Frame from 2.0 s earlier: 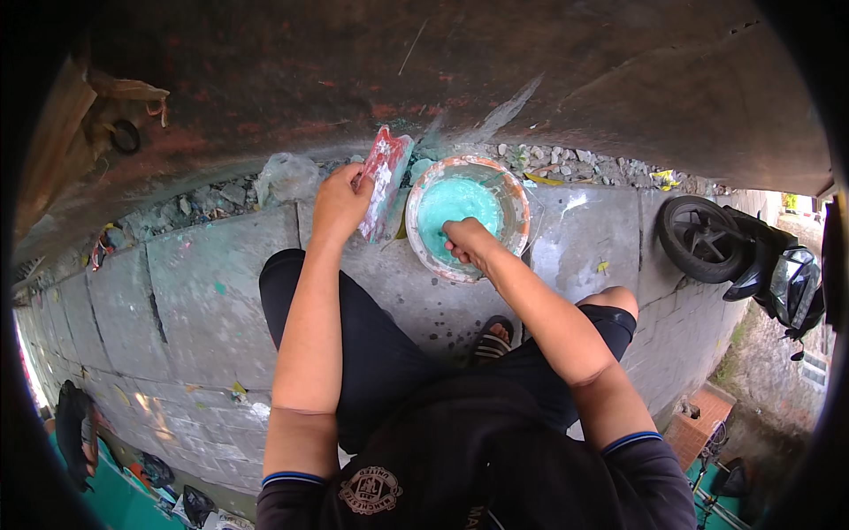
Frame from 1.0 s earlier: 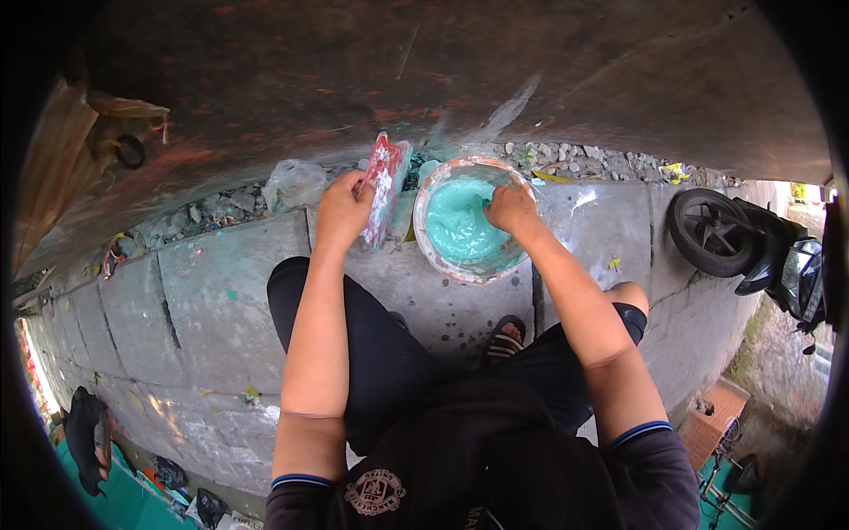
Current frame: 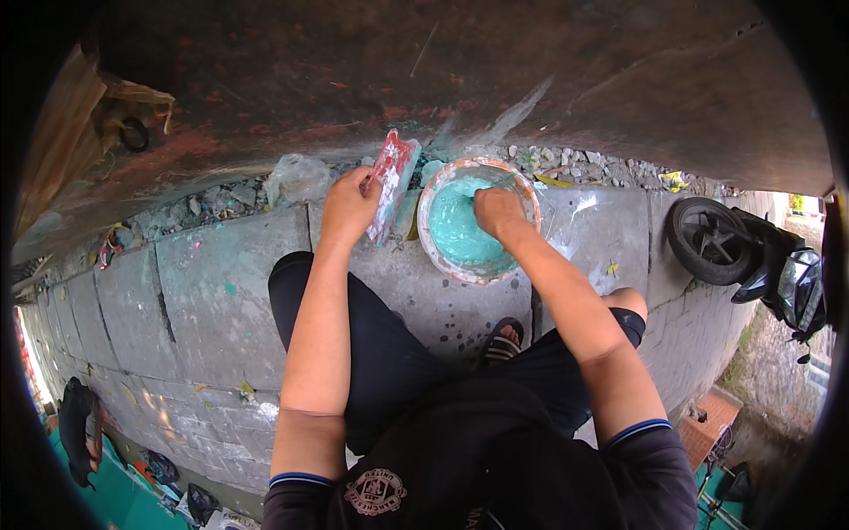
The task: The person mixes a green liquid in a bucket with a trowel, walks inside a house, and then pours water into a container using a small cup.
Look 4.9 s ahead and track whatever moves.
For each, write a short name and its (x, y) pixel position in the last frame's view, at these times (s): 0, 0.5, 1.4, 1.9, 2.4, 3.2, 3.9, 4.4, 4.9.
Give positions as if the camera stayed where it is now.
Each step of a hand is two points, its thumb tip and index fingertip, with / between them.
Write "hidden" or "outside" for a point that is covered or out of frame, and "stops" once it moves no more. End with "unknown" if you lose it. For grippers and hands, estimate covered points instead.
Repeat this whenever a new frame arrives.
green-handled putty knife: (474, 200) (497, 231) (492, 204) (473, 238) (476, 190) (482, 184) (501, 190) (512, 199) (518, 206)
right hand: (483, 209)/(484, 207) (500, 228)/(510, 225) (503, 210)/(502, 208) (491, 242)/(491, 236) (495, 198)/(489, 190) (505, 195)/(500, 191) (516, 198)/(512, 194) (530, 206)/(530, 206) (534, 214)/(534, 213)

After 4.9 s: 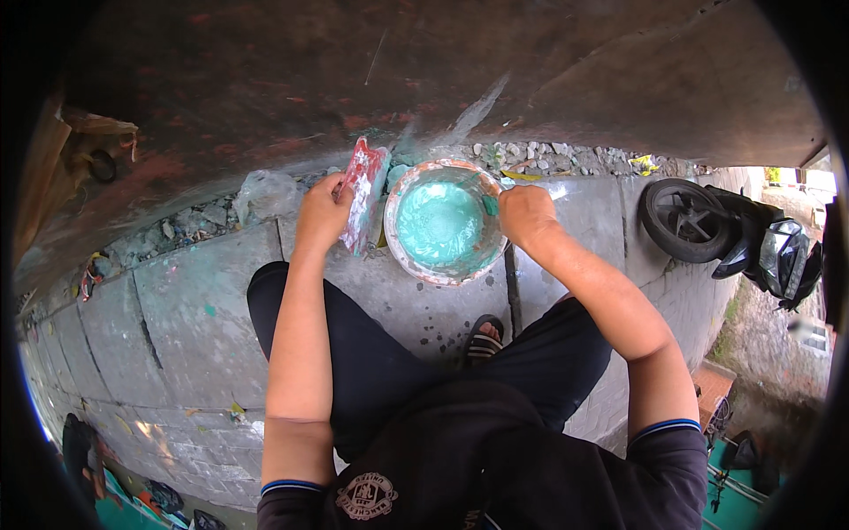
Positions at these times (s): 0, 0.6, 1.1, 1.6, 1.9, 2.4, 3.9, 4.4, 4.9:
green-handled putty knife: (492, 204) (491, 240) (508, 259) (497, 250) (495, 254) (472, 258) (426, 243) (432, 218) (427, 251)
right hand: (508, 212)/(508, 210) (509, 235)/(511, 231) (538, 276)/(531, 256) (513, 259)/(513, 259) (513, 253)/(511, 251) (488, 265)/(491, 264) (434, 240)/(439, 261) (444, 223)/(437, 225) (442, 257)/(442, 262)

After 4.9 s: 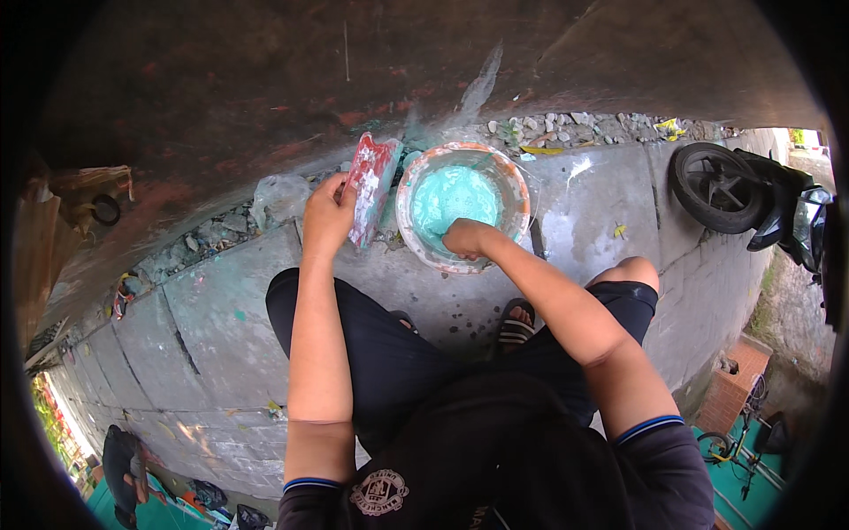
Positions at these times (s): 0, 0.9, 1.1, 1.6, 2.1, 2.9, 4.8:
wide red plaster scraper: (371, 188) (366, 190) (370, 186) (371, 184) (356, 161) (410, 158) (406, 163)
green-handled putty knife: (440, 240) (462, 231) (486, 201) (462, 205) (465, 182) (424, 163) (443, 149)
left hand: (352, 186)/(349, 180) (350, 188)/(349, 182) (351, 186)/(351, 180) (351, 186)/(348, 178) (336, 172)/(334, 162) (398, 197)/(403, 178) (407, 188)/(412, 170)
right hand: (456, 245)/(458, 250) (479, 234)/(480, 234) (493, 196)/(494, 195) (484, 217)/(474, 203) (490, 208)/(497, 192) (431, 186)/(444, 173) (456, 180)/(466, 167)

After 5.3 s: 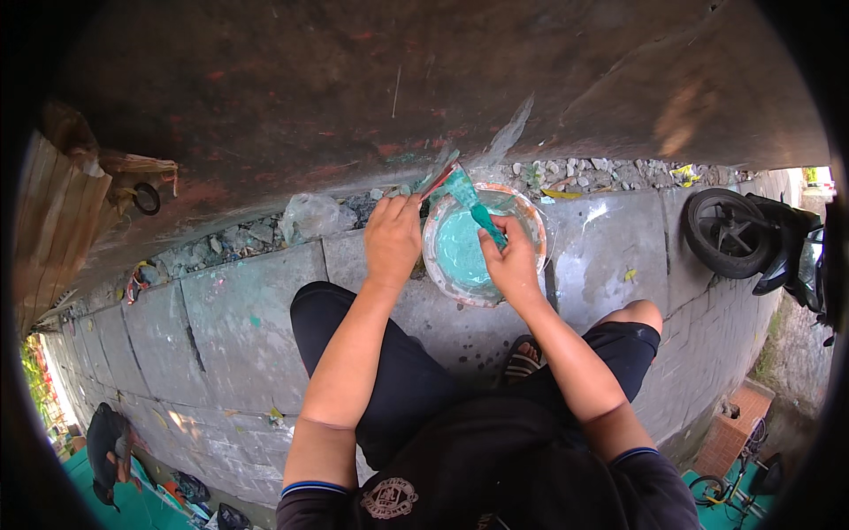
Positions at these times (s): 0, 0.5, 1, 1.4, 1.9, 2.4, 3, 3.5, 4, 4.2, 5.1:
wide red plaster scraper: (427, 187) (432, 191) (447, 198) (431, 182) (430, 175) (460, 202) (458, 199) (445, 186) (461, 197) (451, 190) (436, 185)
green-handled putty knife: (474, 204) (482, 250) (470, 189) (457, 206) (496, 212) (473, 202) (471, 207) (473, 201) (483, 211) (475, 202) (478, 206)
left hand: (415, 211)/(419, 196) (418, 209)/(419, 198) (425, 218)/(428, 204) (422, 220)/(428, 203) (410, 208)/(412, 194) (440, 234)/(445, 216) (442, 237)/(451, 219) (434, 227)/(440, 207) (437, 230)/(445, 213) (431, 225)/(439, 208) (415, 215)/(418, 198)
right hand: (483, 236)/(491, 225) (484, 259)/(493, 250) (478, 218)/(487, 204) (467, 227)/(477, 213) (510, 223)/(503, 228) (492, 211)/(473, 220) (487, 213)/(470, 220) (490, 213)/(472, 222) (493, 215)/(472, 222) (492, 214)/(471, 222) (497, 225)/(476, 233)

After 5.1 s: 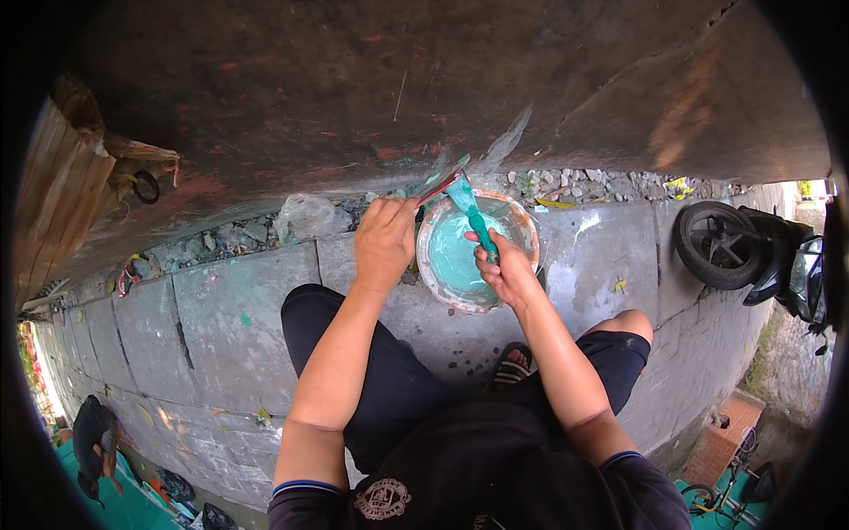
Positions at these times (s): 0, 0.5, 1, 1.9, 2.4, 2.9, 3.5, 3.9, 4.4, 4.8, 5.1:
wide red plaster scraper: (432, 189) (446, 212) (438, 213) (416, 214) (422, 216) (416, 220) (414, 222) (420, 221) (426, 219) (424, 221) (412, 223)
green-handled putty knife: (472, 212) (463, 218) (469, 235) (448, 207) (466, 188) (460, 196) (460, 199) (459, 207) (488, 195) (459, 191) (452, 196)
left hand: (411, 218)/(415, 201) (428, 239)/(437, 222) (422, 241)/(440, 223) (418, 243)/(434, 222) (423, 250)/(438, 227) (429, 256)/(441, 233) (427, 257)/(439, 232) (428, 252)/(438, 230) (433, 252)/(441, 233) (435, 257)/(447, 234) (430, 255)/(440, 232)
right hand: (491, 231)/(470, 238) (478, 227)/(458, 236) (477, 226)/(459, 235) (468, 209)/(479, 210) (466, 206)/(466, 201) (467, 212)/(467, 208) (463, 214)/(466, 212) (477, 219)/(478, 219) (495, 195)/(496, 196) (465, 202)/(472, 198) (464, 206)/(469, 204)

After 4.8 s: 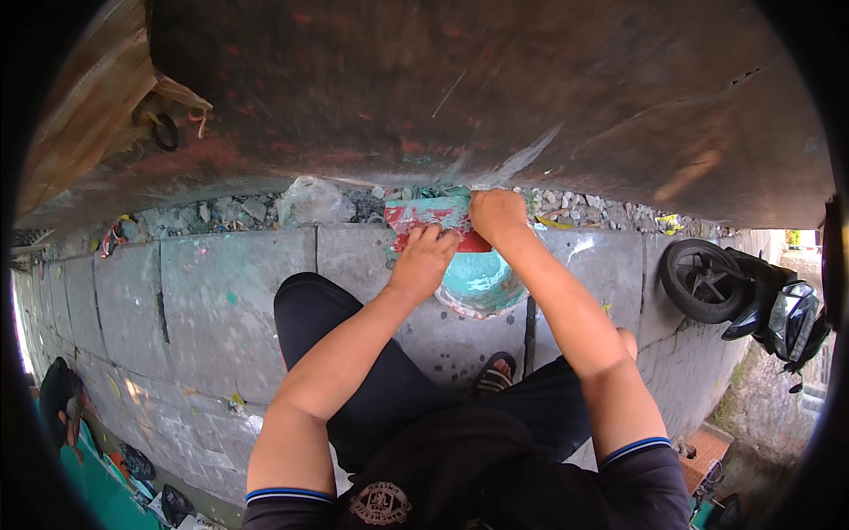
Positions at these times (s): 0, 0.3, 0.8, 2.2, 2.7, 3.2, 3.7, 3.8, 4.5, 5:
wide red plaster scraper: (436, 221) (425, 221) (432, 219) (408, 206) (402, 211) (407, 208) (405, 201) (404, 197) (412, 196) (412, 214)
green-handled putty knife: (472, 197) (465, 201) (474, 209) (486, 245) (478, 246) (478, 251) (466, 200) (465, 204) (492, 259) (478, 246)
left hand: (442, 258)/(457, 237) (438, 255)/(451, 234) (439, 252)/(453, 230) (389, 208)/(393, 202) (390, 210)/(391, 205) (391, 209)/(394, 203) (389, 204)/(392, 197) (387, 204)/(390, 196) (399, 204)/(403, 197) (401, 208)/(401, 208)
right hand: (477, 209)/(483, 206) (476, 212)/(479, 211) (489, 218)/(491, 218) (506, 254)/(504, 270) (500, 260)/(492, 268) (499, 269)/(491, 270) (480, 227)/(481, 210) (474, 241)/(476, 218) (503, 281)/(506, 270) (500, 268)/(497, 260)

